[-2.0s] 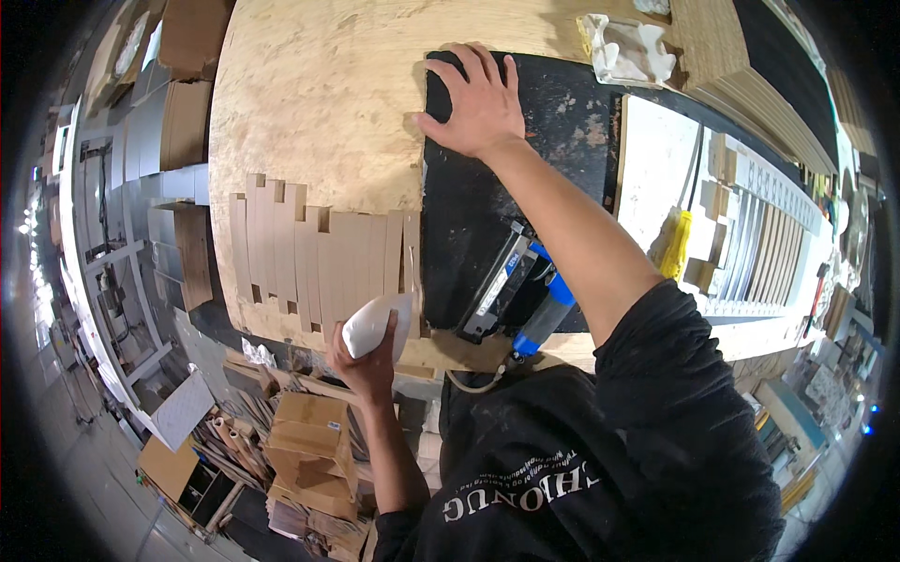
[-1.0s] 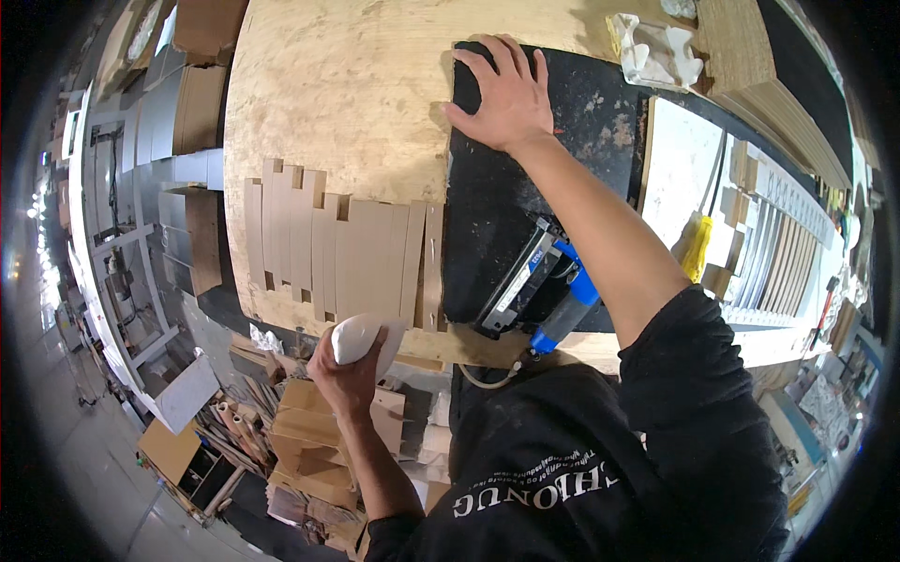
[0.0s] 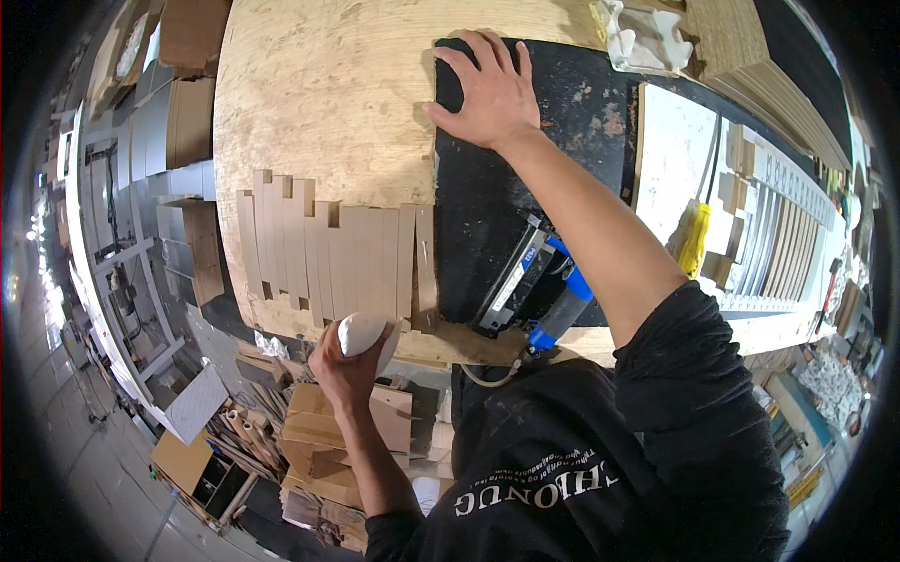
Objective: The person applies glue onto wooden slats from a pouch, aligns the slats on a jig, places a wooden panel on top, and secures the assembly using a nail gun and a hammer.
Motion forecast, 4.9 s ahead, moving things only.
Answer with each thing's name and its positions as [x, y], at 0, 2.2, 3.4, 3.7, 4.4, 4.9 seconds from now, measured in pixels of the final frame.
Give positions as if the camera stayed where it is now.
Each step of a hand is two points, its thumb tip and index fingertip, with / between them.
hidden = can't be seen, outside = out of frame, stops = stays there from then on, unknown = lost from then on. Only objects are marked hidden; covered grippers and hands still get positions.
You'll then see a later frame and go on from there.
small, nearly empty white glue pouch: [366, 336] [339, 291] [423, 335] [504, 270] outside outside
left hand: [388, 327]/[353, 324] [330, 296]/[324, 250] [371, 307]/[424, 270] [424, 232]/[491, 177] outside outside
right hand: [437, 101]/[443, 47] [431, 117]/[445, 57] [549, 391]/[555, 383] [623, 352]/[623, 342] [752, 279]/[748, 274] [773, 310]/[768, 298]

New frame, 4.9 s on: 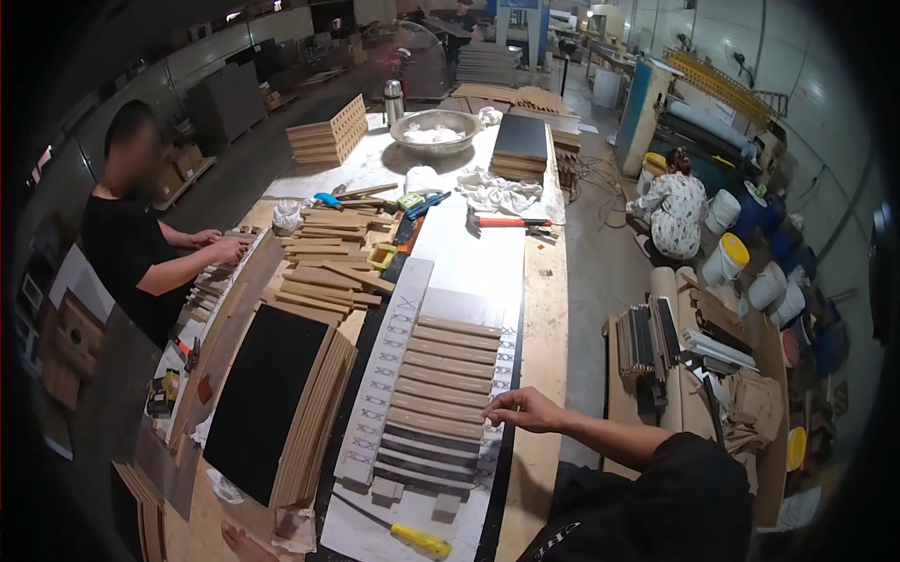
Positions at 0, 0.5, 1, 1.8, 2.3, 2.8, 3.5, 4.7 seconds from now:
full white glue pouch: hidden hidden [474, 110] [448, 132] [509, 98] [589, 191] [591, 177] [595, 138]
left hand: [226, 521]/[225, 519] [460, 402]/[433, 401] [480, 265]/[460, 262] unknown
right hand: [492, 417]/[485, 415] [534, 277]/[528, 278] [516, 175]/[510, 174] [432, 133]/[434, 139] [507, 87]/[508, 95] [594, 212]/[573, 236] [595, 201]/[572, 218] [597, 153]/[568, 168]

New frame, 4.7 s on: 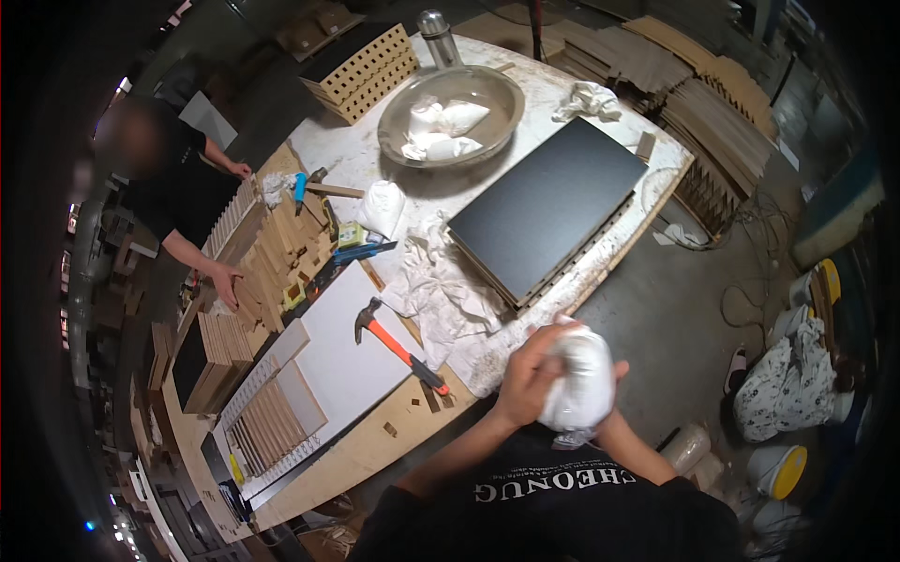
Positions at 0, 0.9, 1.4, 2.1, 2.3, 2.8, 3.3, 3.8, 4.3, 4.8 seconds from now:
full white glue pouch: [575, 379] [537, 374] [524, 388] [536, 395] [535, 395] [531, 406] [531, 391] [523, 399] [518, 390] [520, 390]
blue utility knife: [364, 251] [373, 269] [372, 317] [372, 317] [372, 317] [372, 317] [349, 321] [355, 376] [480, 412] [486, 413]
left hand: [557, 360]/[560, 325] [368, 297]/[361, 284] [477, 374]/[485, 377] [447, 374]/[462, 354] [491, 376]/[501, 367] [437, 351]/[450, 351] [372, 336]/[359, 324] [367, 374]/[348, 365] [498, 434]/[487, 414] [502, 435]/[491, 416]
right hand: [625, 358]/[572, 321] [550, 397]/[557, 360] [531, 412]/[546, 361] [539, 408]/[553, 364] [537, 409]/[550, 367] [554, 409]/[538, 388] [553, 394]/[551, 382] [542, 402]/[549, 384] [544, 395]/[552, 376] [546, 392]/[553, 378]

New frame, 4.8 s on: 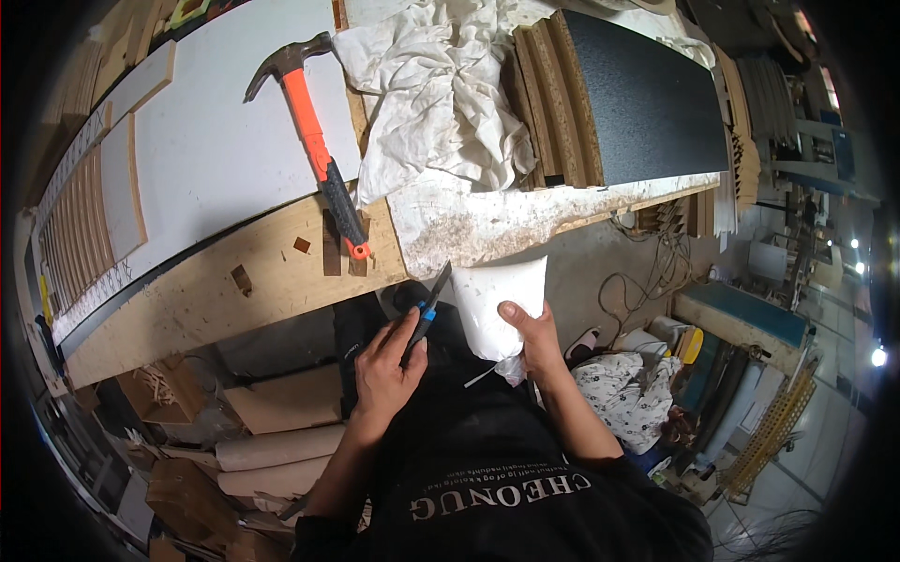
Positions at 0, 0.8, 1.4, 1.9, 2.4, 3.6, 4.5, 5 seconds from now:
full white glue pouch: [499, 305] [500, 304] [498, 302] [496, 318] [211, 446] [61, 427] hidden hidden
blue utility knife: [425, 315] [424, 314] [386, 357] [450, 260] outside hidden hidden hidden
left hand: [418, 345]/[414, 311] [417, 343]/[413, 310] [385, 379]/[374, 354] [434, 298]/[416, 241] [158, 494]/[139, 484] unknown
right hand: [500, 308]/[503, 288] [500, 305]/[503, 287] [503, 305]/[505, 287] [526, 312]/[480, 291] [238, 374]/[209, 367] unknown

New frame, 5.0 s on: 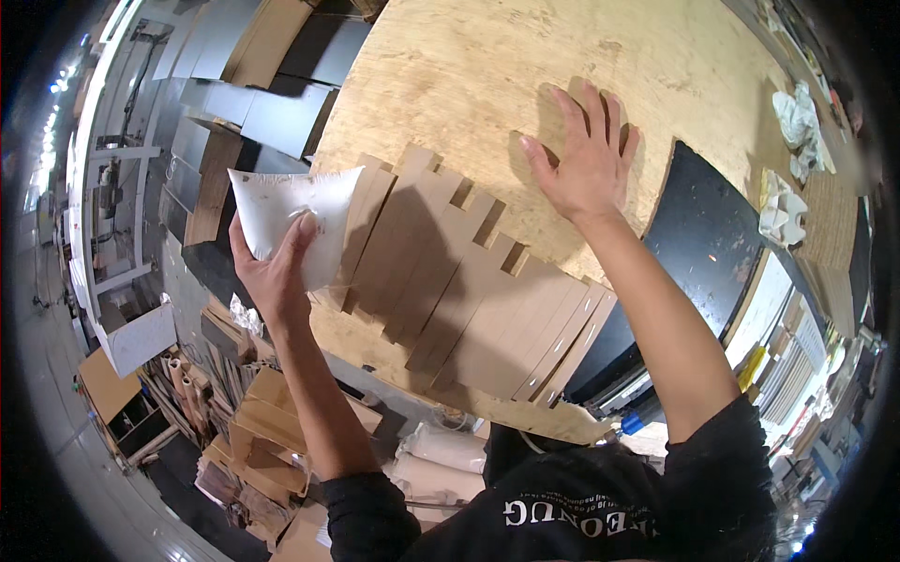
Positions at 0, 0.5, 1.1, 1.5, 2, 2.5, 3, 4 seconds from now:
full white glue pouch: [291, 222] [299, 208] [295, 220] [276, 271] [273, 321] [286, 269] [312, 215] [286, 335]
left hand: [304, 217]/[262, 199] [315, 202]/[261, 184] [311, 227]/[250, 202] [296, 276]/[237, 252] [290, 326]/[236, 307] [307, 274]/[242, 248] [328, 224]/[272, 190] [298, 344]/[250, 319]

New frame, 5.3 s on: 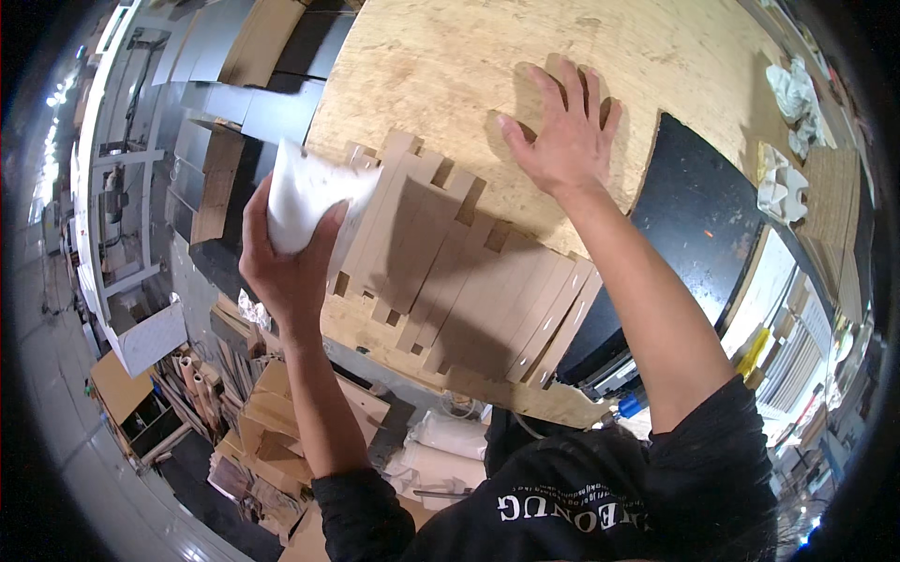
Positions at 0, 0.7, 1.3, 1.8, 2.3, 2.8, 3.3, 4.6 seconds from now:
full white glue pouch: [315, 198] [314, 200] [300, 290] [329, 201] [334, 204] [311, 293] [307, 294] [328, 299]
left hand: [334, 208]/[273, 180] [331, 210]/[277, 177] [314, 299]/[267, 274] [345, 217]/[282, 178] [349, 217]/[299, 179] [323, 303]/[276, 276] [320, 303]/[265, 275] [333, 308]/[290, 278]

